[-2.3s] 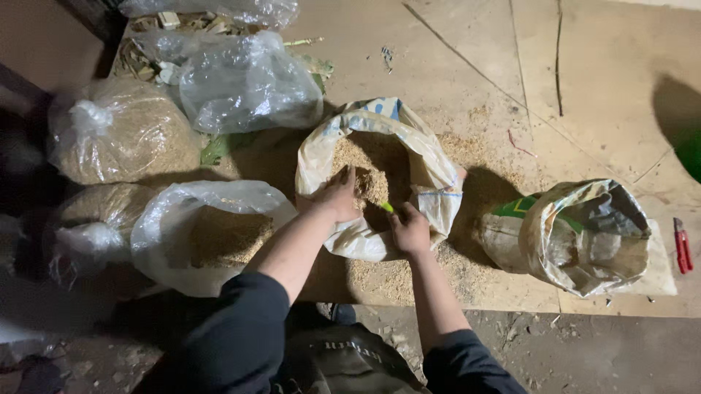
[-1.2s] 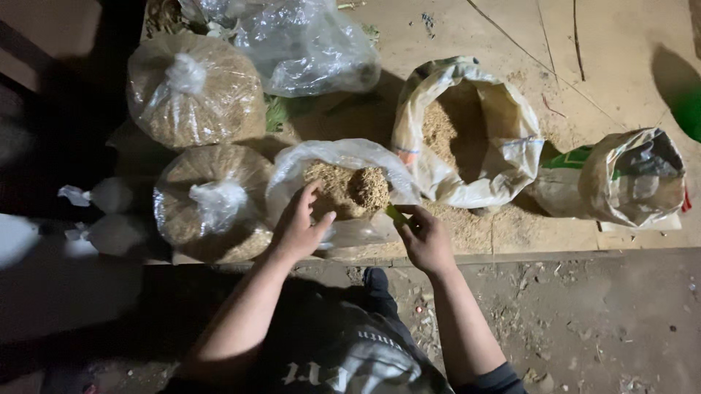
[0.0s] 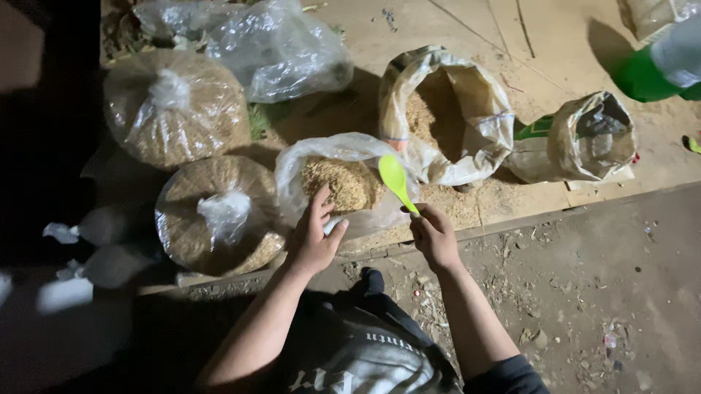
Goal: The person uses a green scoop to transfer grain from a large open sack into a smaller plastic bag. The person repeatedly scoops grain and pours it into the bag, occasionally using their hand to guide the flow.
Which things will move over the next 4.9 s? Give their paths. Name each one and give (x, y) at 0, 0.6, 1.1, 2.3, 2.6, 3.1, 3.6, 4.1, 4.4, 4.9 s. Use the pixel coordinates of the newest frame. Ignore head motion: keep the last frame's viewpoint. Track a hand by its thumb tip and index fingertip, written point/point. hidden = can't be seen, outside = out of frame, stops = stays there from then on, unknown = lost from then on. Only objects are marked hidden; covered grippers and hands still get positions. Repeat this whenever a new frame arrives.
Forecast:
green plastic scoop: (396, 181) (470, 168) (441, 172) (447, 163) (452, 148) (437, 150) (374, 188) (366, 188) (406, 173) (462, 157)
left hand: (344, 222)/(325, 185) (409, 202)/(401, 173) (447, 152)/(437, 120) (439, 169)/(421, 128) (455, 157)/(430, 122) (399, 177)/(394, 162) (335, 210)/(328, 205) (338, 208)/(334, 189) (353, 202)/(350, 181) (405, 184)/(399, 166)
right hand: (416, 216)/(406, 210) (482, 189)/(486, 182) (458, 182)/(461, 179) (454, 160)/(453, 156) (459, 157)/(457, 152) (454, 165)/(451, 159) (390, 200)/(389, 194) (395, 211)/(380, 214) (429, 201)/(421, 196) (473, 176)/(475, 171)

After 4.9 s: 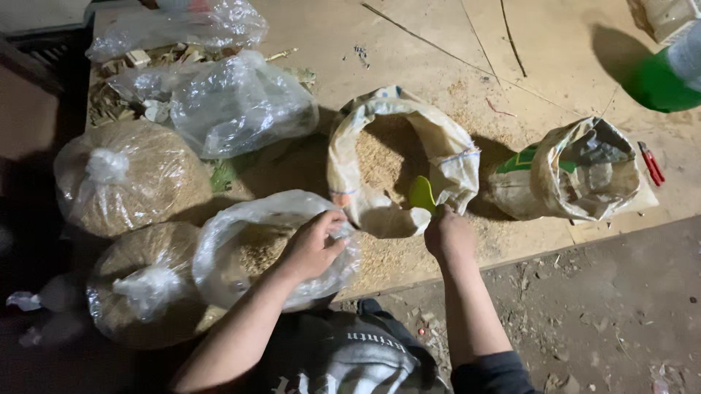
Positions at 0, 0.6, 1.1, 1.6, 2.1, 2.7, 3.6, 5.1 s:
green plastic scoop: (424, 196) (417, 153) (375, 149) (375, 139) (414, 137) (413, 169) (411, 197) (343, 223)
left hand: (348, 241)/(342, 220) (406, 198)/(389, 177) (393, 179)/(379, 161) (366, 124)/(342, 108) (377, 159)/(370, 134) (369, 182)/(366, 156) (377, 190)/(373, 160) (271, 249)/(278, 226)
right hand: (436, 216)/(440, 210) (414, 176)/(426, 159) (398, 166)/(395, 161) (399, 158)/(385, 142) (428, 158)/(423, 148) (425, 186)/(433, 188) (411, 193)/(415, 199) (366, 238)/(368, 243)

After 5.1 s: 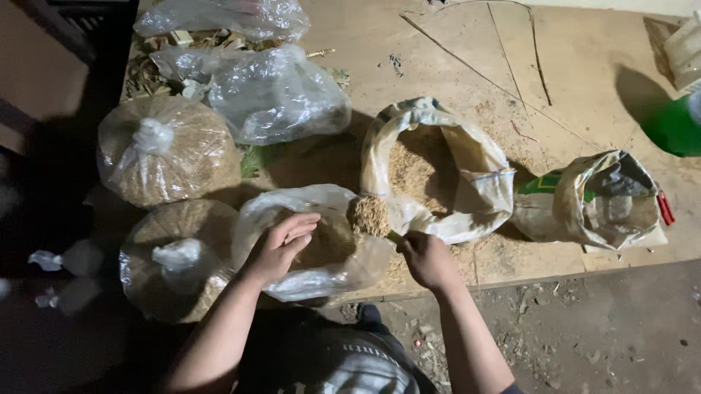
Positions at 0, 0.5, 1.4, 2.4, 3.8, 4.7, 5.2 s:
green plastic scoop: (379, 223) (345, 248) (337, 233) (464, 207) (439, 203) (412, 199) (361, 247)
left hand: (309, 237)/(317, 217) (282, 264)/(290, 240) (268, 261)/(275, 230) (389, 240)/(394, 218) (419, 212)/(402, 170) (360, 216)/(359, 209) (316, 241)/(317, 234)
right hand: (400, 240)/(400, 246) (364, 260)/(359, 271) (356, 262)/(354, 246) (474, 231)/(473, 220) (442, 207)/(444, 199) (428, 214)/(429, 211) (378, 264)/(384, 261)

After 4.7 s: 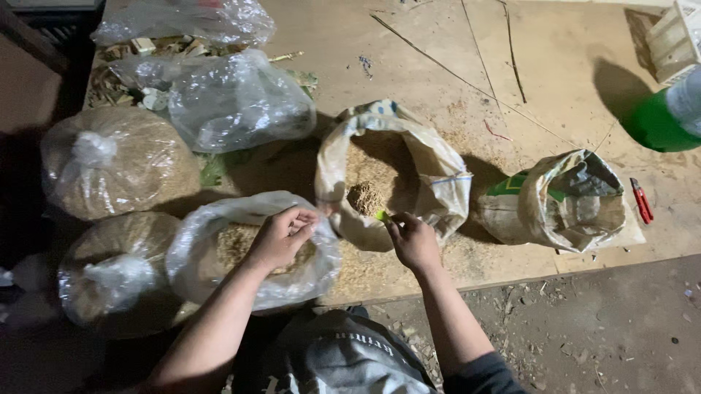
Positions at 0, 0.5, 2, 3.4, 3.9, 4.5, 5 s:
green plastic scoop: (373, 207) (320, 258) (388, 230) (400, 213) (402, 209) (404, 197) (404, 201)
left hand: (317, 226)/(317, 219) (273, 253)/(275, 245) (361, 289)/(361, 272) (371, 201)/(375, 166) (391, 211)/(376, 162) (383, 204)/(369, 158) (388, 204)/(371, 157)
right hand: (388, 222)/(392, 218) (335, 275)/(344, 272) (415, 252)/(405, 240) (416, 213)/(418, 212) (408, 210)/(412, 214) (411, 205)/(413, 201) (407, 203)/(411, 198)

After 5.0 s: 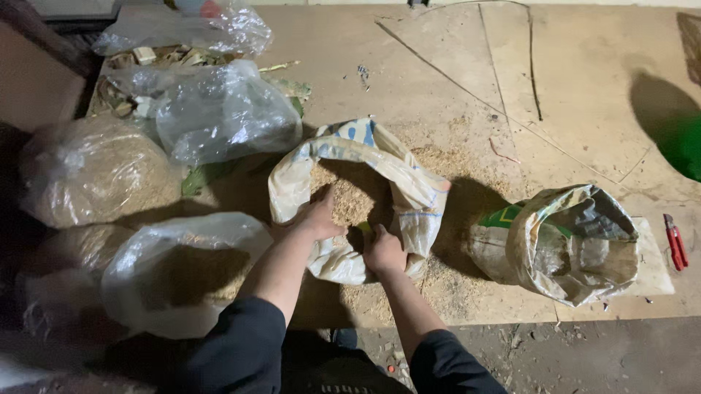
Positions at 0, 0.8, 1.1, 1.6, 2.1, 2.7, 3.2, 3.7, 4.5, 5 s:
green plastic scoop: (365, 228) (349, 222) (276, 245) (235, 283) (243, 281) (266, 281) (355, 249) (389, 214) (342, 149) (357, 149)
left hand: (344, 231)/(330, 179) (293, 254)/(288, 212) (204, 277)/(203, 250) (169, 309)/(168, 276) (170, 326)/(176, 292) (206, 315)/(205, 281) (324, 278)/(334, 298) (334, 257)/(328, 257) (336, 291)/(325, 304) (355, 196)/(352, 182)
right hand: (366, 231)/(375, 224) (366, 245)/(371, 240) (294, 267)/(305, 264) (243, 302)/(264, 300) (259, 299)/(264, 300) (283, 321)/(292, 306) (371, 283)/(377, 273) (408, 249)/(412, 236) (364, 167)/(357, 157) (375, 170)/(377, 172)

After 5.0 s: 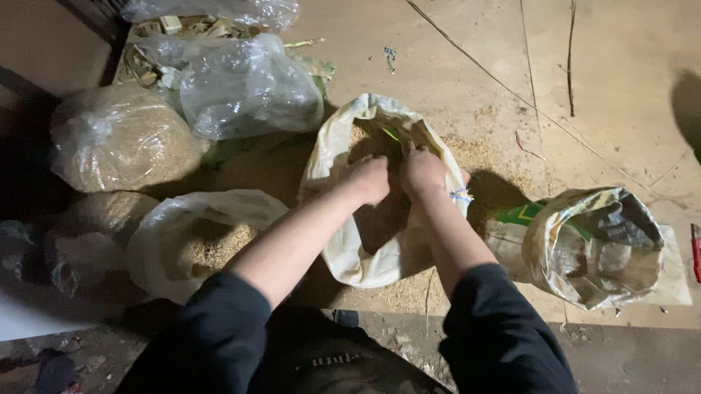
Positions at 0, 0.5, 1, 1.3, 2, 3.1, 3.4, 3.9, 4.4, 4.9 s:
green plastic scoop: (392, 135) (397, 187) (382, 196) (382, 189) (378, 185) (246, 255) (229, 253) (324, 234) (364, 222) (389, 215)
left hand: (387, 182)/(385, 168) (358, 195)/(351, 160) (370, 184)/(366, 155) (369, 174)/(366, 151) (293, 191)/(304, 167) (167, 262)/(182, 256) (162, 264)/(177, 257) (219, 260)/(230, 248) (354, 202)/(363, 189) (357, 211)/(351, 167)
right hand: (409, 157)/(410, 159) (400, 198)/(403, 196) (386, 201)/(389, 200) (386, 199)/(389, 198) (394, 209)/(394, 205) (267, 275)/(252, 277) (249, 282)/(237, 280) (326, 273)/(341, 257) (388, 239)/(395, 248) (387, 225)/(393, 215)

